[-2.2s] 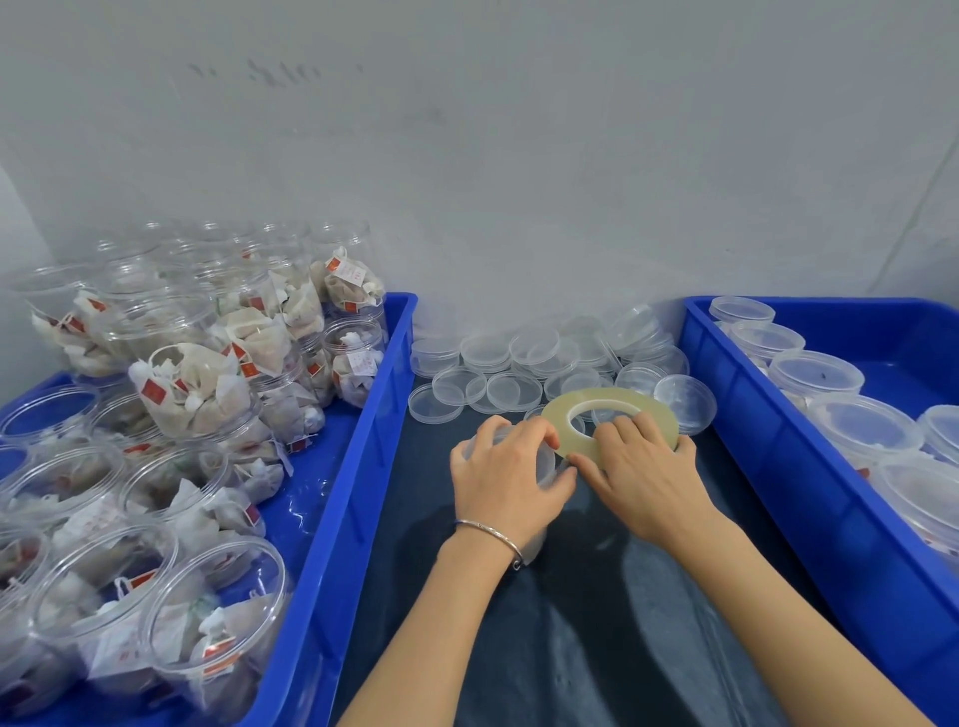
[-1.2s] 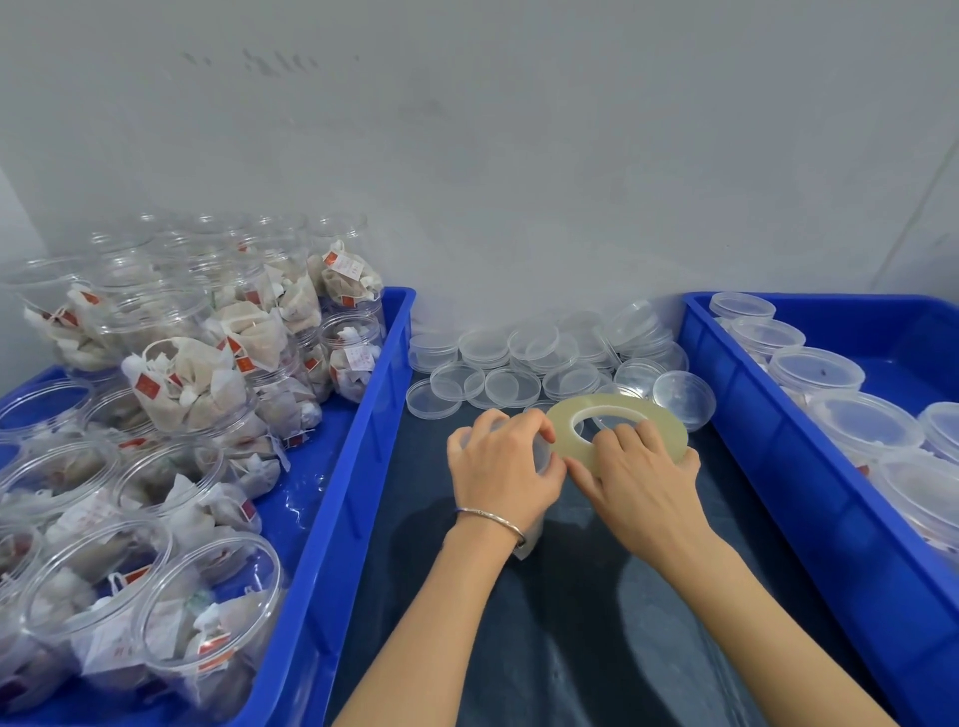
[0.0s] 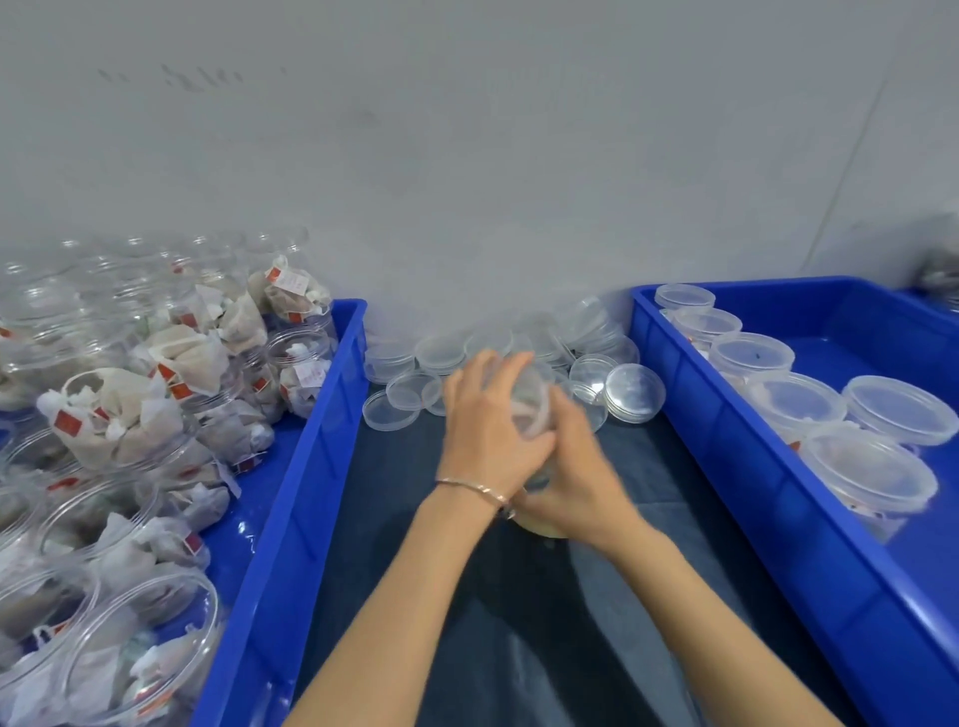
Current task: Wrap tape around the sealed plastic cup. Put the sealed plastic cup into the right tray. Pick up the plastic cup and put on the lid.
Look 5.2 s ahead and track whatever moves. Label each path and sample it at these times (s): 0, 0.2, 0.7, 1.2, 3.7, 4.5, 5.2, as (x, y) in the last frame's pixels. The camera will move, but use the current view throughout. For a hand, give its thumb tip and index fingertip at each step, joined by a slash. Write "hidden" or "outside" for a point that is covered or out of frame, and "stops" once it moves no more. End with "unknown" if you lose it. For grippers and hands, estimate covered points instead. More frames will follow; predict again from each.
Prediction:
lidded plastic cup of tea bags: (518, 420) (692, 342) (843, 366) (864, 365) hidden hidden (759, 409)
clear plastic cup of tea bags: (142, 664) (142, 664) (142, 664) (142, 664) (142, 664) (153, 656) (432, 500)
left hand: (561, 424)/(542, 346) (722, 383)/(703, 284) (878, 414)/(862, 326) (801, 492)/(814, 434) unknown
right hand: (510, 469)/(551, 378) (670, 371)/(725, 293) (825, 389)/(820, 402) (831, 374)/(841, 396) unknown

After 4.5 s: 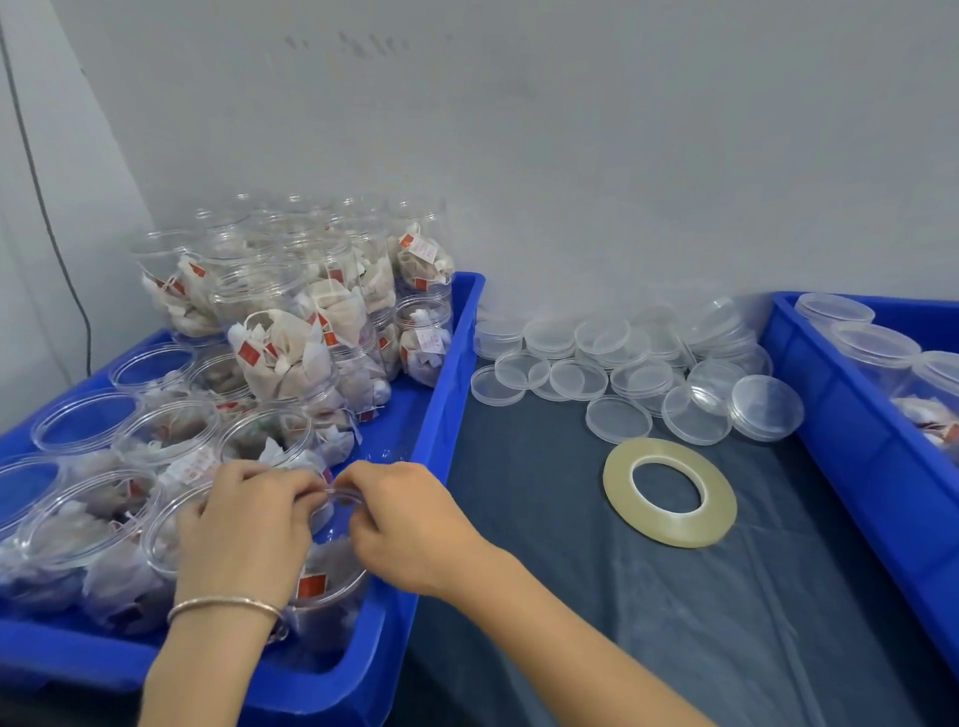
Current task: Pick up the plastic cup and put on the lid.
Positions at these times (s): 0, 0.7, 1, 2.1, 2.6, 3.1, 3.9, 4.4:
clear plastic cup of tea bags: (322, 570) (570, 481) (565, 480) (613, 478) (626, 486) stops
clear round plastic lid: (617, 418) (615, 418) (614, 418) (645, 432) (623, 439) (630, 443) stops
left hand: (318, 501)/(334, 503) (624, 506)/(558, 393) (603, 503)/(545, 424) (640, 499)/(597, 422) (647, 511)/(617, 414) (639, 491)/(653, 455) (628, 445)/(632, 429) (671, 502)/(656, 455)
right hand: (365, 508)/(350, 496) (595, 431)/(565, 406) (602, 399)/(582, 397) (671, 407)/(664, 415) (581, 448)/(575, 395) (591, 462)/(587, 427) (600, 480)/(577, 417) (590, 466)/(583, 420)

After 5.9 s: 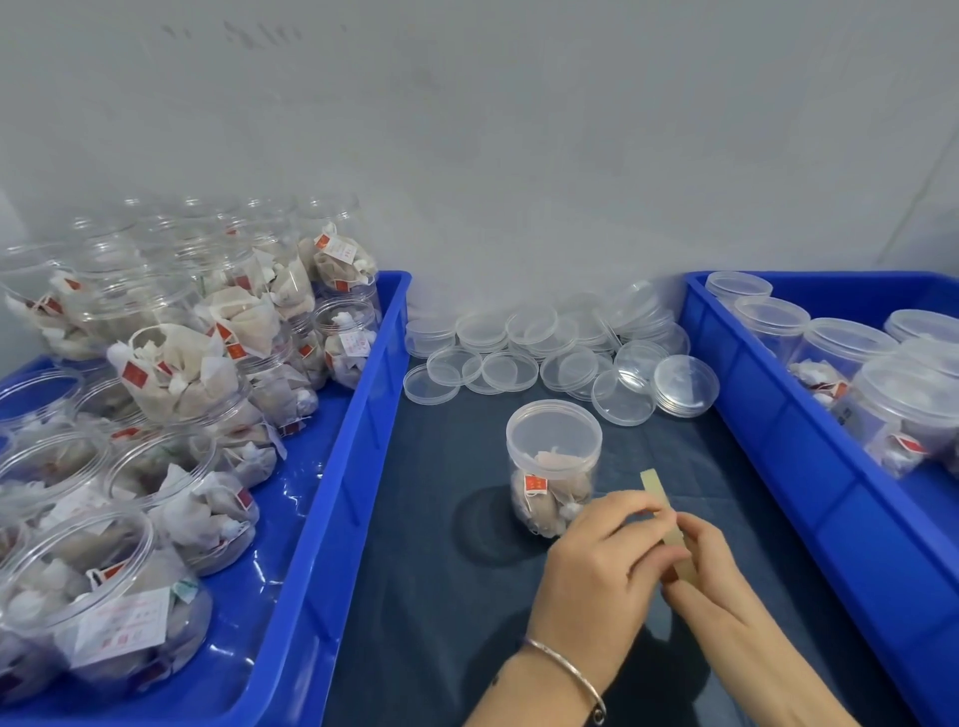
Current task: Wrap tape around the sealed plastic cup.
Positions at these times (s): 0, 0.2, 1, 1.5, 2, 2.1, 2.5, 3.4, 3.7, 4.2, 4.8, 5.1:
roll of clear tape: (667, 525) (655, 532) (665, 523) (674, 516) (699, 451) (695, 450) (688, 453) (678, 460) (682, 465) (679, 458) (743, 421) (687, 391)
left hand: (665, 529)/(664, 516) (649, 518)/(648, 518) unknown

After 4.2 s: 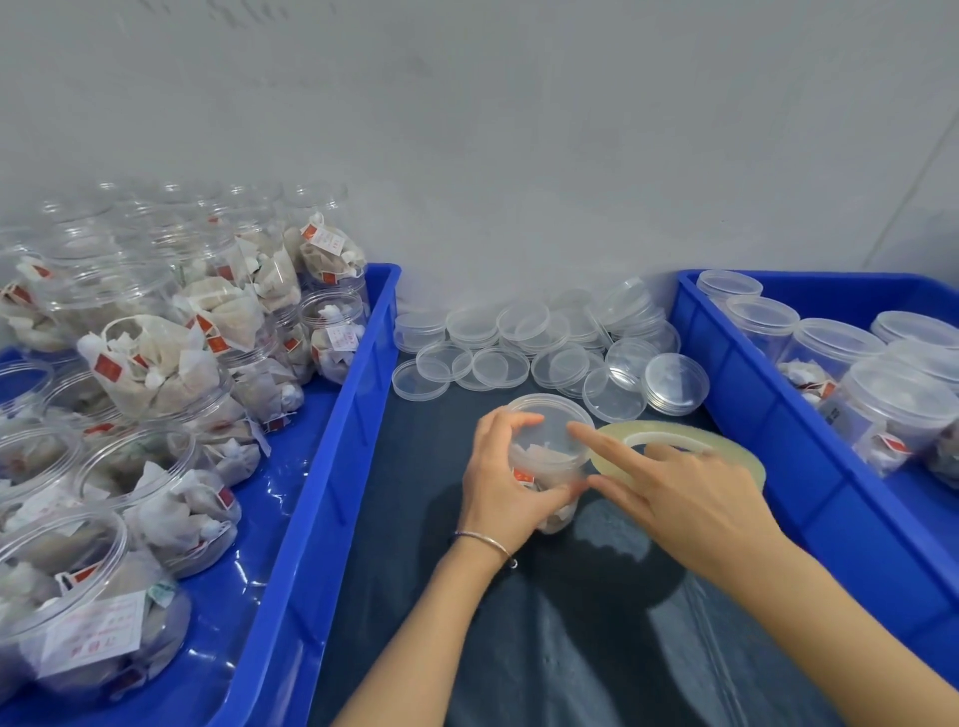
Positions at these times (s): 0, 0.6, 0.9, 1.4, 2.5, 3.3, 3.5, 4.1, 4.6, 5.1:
roll of clear tape: (676, 460) (740, 422) (682, 390) (615, 372) (659, 407) (599, 399) (600, 407) (639, 395) (640, 403) (580, 398)
clear plastic cup of tea bags: (547, 463) (536, 465) (534, 465) (531, 466) (516, 457) (523, 480) (519, 476) (515, 465) (512, 475) (508, 490)
clear round plastic lid: (548, 429) (537, 429) (535, 431) (532, 433) (515, 420) (522, 446) (517, 441) (515, 432) (510, 441) (508, 457)
left hand: (582, 486)/(545, 422) (568, 492)/(531, 426) (563, 494)/(529, 426) (560, 501)/(525, 422) (552, 463)/(520, 406) (526, 510)/(506, 423) (517, 497)/(501, 407) (552, 489)/(497, 421) (529, 512)/(497, 430) (525, 536)/(505, 441)
right hand: (591, 479)/(578, 402) (704, 450)/(746, 462) (643, 407)/(664, 403) (580, 387)/(602, 384) (658, 438)/(678, 428) (577, 411)/(608, 415) (579, 419)/(612, 426) (604, 432)/(631, 413) (640, 427)/(654, 422) (563, 422)/(583, 419)

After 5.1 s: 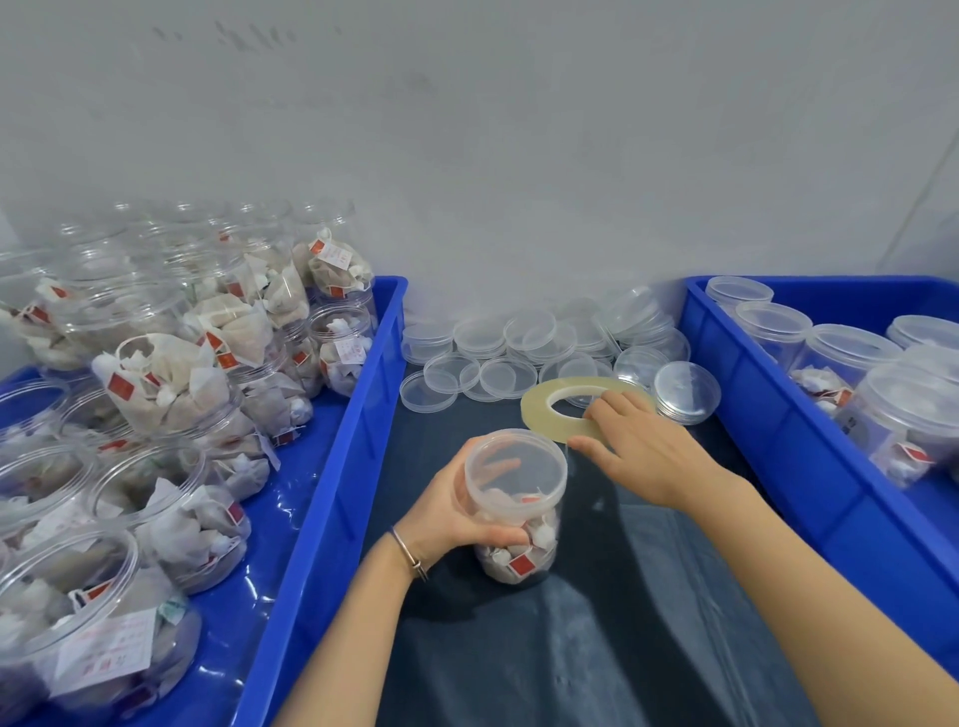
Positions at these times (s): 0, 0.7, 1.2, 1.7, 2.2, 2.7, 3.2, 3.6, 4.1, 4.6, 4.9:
roll of clear tape: (587, 409) (601, 417) (622, 422) (633, 418) (628, 404) (632, 411) (630, 417) (633, 420) (652, 421) (601, 398) (640, 458)
clear plastic cup of tea bags: (515, 505) (534, 490) (533, 479) (533, 471) (537, 466) (542, 465) (544, 467) (552, 457) (549, 463) (529, 444) (519, 434)
clear round plastic lid: (515, 471) (533, 458) (533, 445) (532, 438) (536, 434) (542, 430) (545, 432) (553, 427) (540, 416) (527, 405) (520, 399)
left hand: (533, 551)/(512, 454) (567, 521)/(507, 443) (525, 502)/(510, 417) (579, 483)/(510, 409) (561, 479)/(525, 396) (605, 443)/(551, 391) (590, 453)/(569, 396) (602, 442)/(574, 402) (594, 432)/(564, 389) (520, 396)/(513, 376) (558, 426)/(540, 379)
right hand: (570, 434)/(591, 430) (584, 438)/(604, 439) (606, 457)/(605, 440) (610, 446)/(614, 434) (598, 426)/(610, 411) (601, 431)/(610, 423) (604, 433)/(611, 426) (605, 437)/(616, 430) (607, 432)/(626, 430) (549, 403)/(566, 393) (595, 451)/(615, 458)

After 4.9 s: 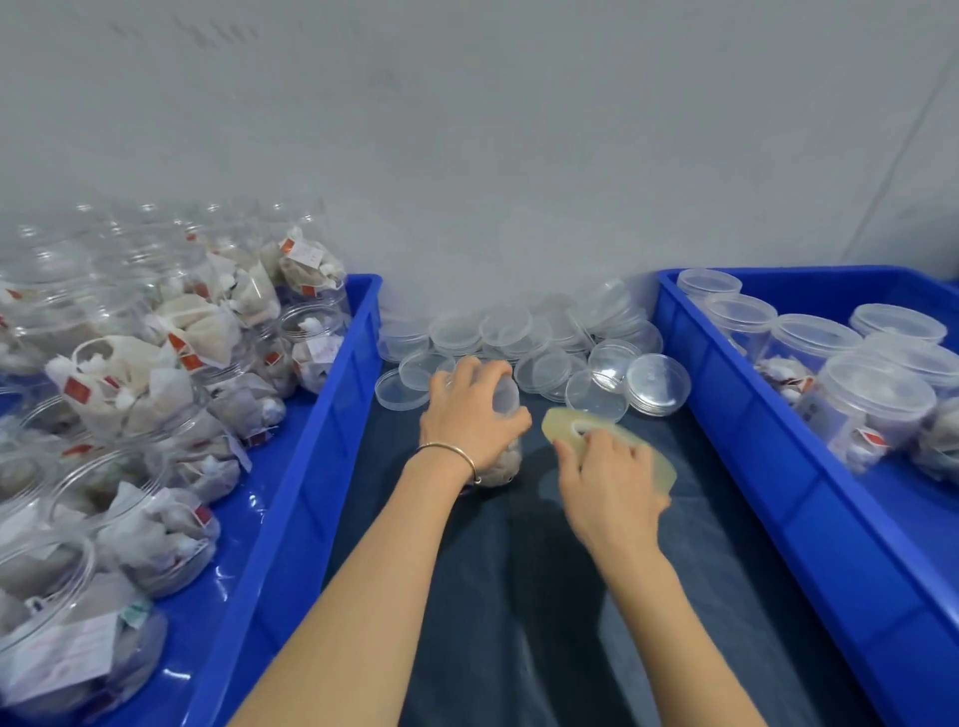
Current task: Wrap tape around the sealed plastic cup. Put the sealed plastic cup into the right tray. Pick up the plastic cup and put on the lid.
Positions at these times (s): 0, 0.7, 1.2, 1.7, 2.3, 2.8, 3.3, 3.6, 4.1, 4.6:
roll of clear tape: (607, 450) (580, 472) (580, 472) (580, 472) (580, 472) (580, 472) (580, 472) (580, 472) (580, 472) (596, 477)
clear plastic cup of tea bags: (489, 429) (818, 344) (887, 438) (788, 379) (785, 371) stops
clear round plastic lid: (489, 394) (824, 317) (895, 402) (788, 354) stops
clear plastic cup of tea bags: (315, 348) (315, 348) (315, 348) (315, 348) (315, 348) (315, 348) (311, 344) (283, 322) (412, 374) (495, 446)
left hand: (526, 419)/(509, 373) (815, 394)/(793, 290) (869, 509)/(877, 471) (823, 530)/(861, 471) (515, 379)/(538, 377) (304, 359)/(304, 321) (328, 347)/(312, 349) (317, 304)/(303, 314) (448, 358)/(436, 367) (523, 443)/(506, 451)
right hand: (561, 443)/(583, 450) (761, 366)/(829, 321) (844, 458)/(862, 452) (797, 417)/(789, 407) (555, 395)/(537, 367) (272, 433)/(299, 386) (271, 455)/(299, 379) (282, 436)/(295, 389) (497, 443)/(522, 395) (619, 480)/(607, 431)

